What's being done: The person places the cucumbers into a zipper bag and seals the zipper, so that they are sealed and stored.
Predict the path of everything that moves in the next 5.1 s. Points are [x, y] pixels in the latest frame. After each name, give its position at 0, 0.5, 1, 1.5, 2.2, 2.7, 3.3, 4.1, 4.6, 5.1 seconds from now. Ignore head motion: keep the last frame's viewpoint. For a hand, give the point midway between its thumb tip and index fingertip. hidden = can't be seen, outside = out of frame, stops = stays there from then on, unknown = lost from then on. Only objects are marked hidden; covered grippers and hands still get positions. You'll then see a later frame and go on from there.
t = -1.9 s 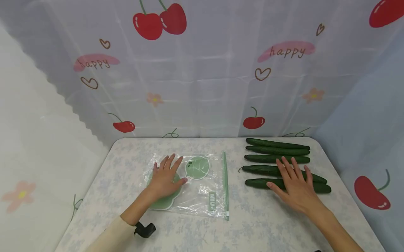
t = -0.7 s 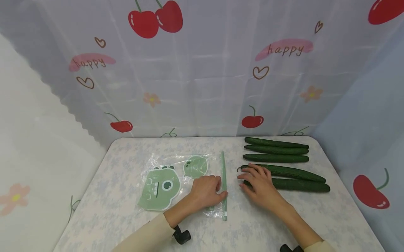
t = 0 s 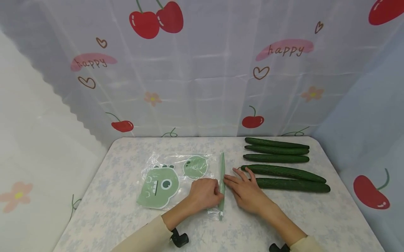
clear zipper bag with green dinosaur print: [183, 184] [182, 182] [182, 182] [181, 183] [180, 182] [178, 183] [176, 184] stops
left hand: [219, 195] [213, 186] [216, 181] [211, 179] [203, 174] [207, 176] stops
right hand: [229, 185] [227, 187] [223, 185] [223, 190] [223, 190] [223, 185] [268, 179] [321, 185] [320, 188] [326, 187]

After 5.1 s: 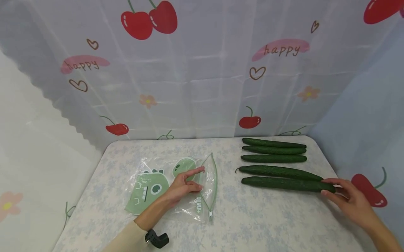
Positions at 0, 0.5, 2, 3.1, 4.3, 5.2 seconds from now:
clear zipper bag with green dinosaur print: [172, 188] [172, 188] [177, 190] [181, 190] [184, 192] [184, 191]
long thick cucumber: [288, 183] [291, 183] [242, 172] [214, 170] [201, 171] [193, 168]
left hand: [204, 178] [205, 179] [210, 181] [215, 181] [218, 182] [215, 182]
right hand: [325, 187] [330, 185] [270, 174] [242, 172] [233, 172] [228, 174]

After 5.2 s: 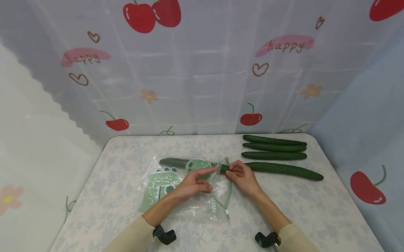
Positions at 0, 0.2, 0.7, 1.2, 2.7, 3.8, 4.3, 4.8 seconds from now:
long thick cucumber: [194, 165] [190, 164] [189, 166] [186, 171] stops
curved cucumber with stem: [282, 168] [282, 168] [282, 168] [282, 168] [284, 166] [271, 169] [250, 167] [235, 165]
right hand: [229, 171] [227, 170] [230, 171] [256, 177] [328, 169] [318, 175] [296, 174] [280, 171]

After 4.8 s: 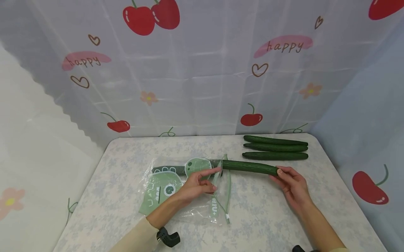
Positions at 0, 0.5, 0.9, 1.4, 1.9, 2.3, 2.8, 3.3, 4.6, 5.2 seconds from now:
curved cucumber with stem: [235, 165] [222, 164] [210, 164] [202, 164] [198, 164] [200, 164] [198, 163] [197, 163] [186, 164] [186, 163]
right hand: [281, 171] [264, 168] [250, 166] [238, 164] [236, 165] [237, 168] [237, 165] [232, 168] [231, 167] [297, 153]

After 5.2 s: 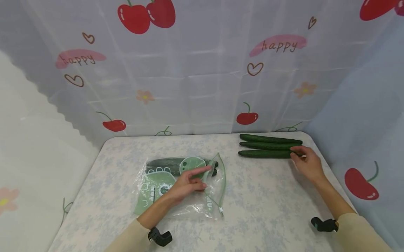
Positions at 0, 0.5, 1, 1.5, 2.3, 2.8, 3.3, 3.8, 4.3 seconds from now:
straight green cucumber: [270, 154] [271, 154] [273, 153] [279, 161] [233, 180] [216, 180] [202, 179] [195, 180] [191, 180]
right hand: [292, 151] [304, 155] [304, 149] [318, 166] [266, 181] [246, 181] [231, 180] [222, 181] [223, 180]

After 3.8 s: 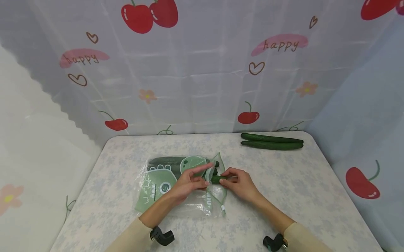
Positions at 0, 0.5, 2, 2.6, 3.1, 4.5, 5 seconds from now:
straight green cucumber: [196, 178] [192, 178] [183, 176] stops
slender green cucumber: [272, 145] [272, 145] [271, 146] [272, 146] [277, 150] [227, 187] [207, 185]
right hand: [223, 179] [224, 178] [299, 142] [301, 141] [311, 153] [257, 185] [236, 185]

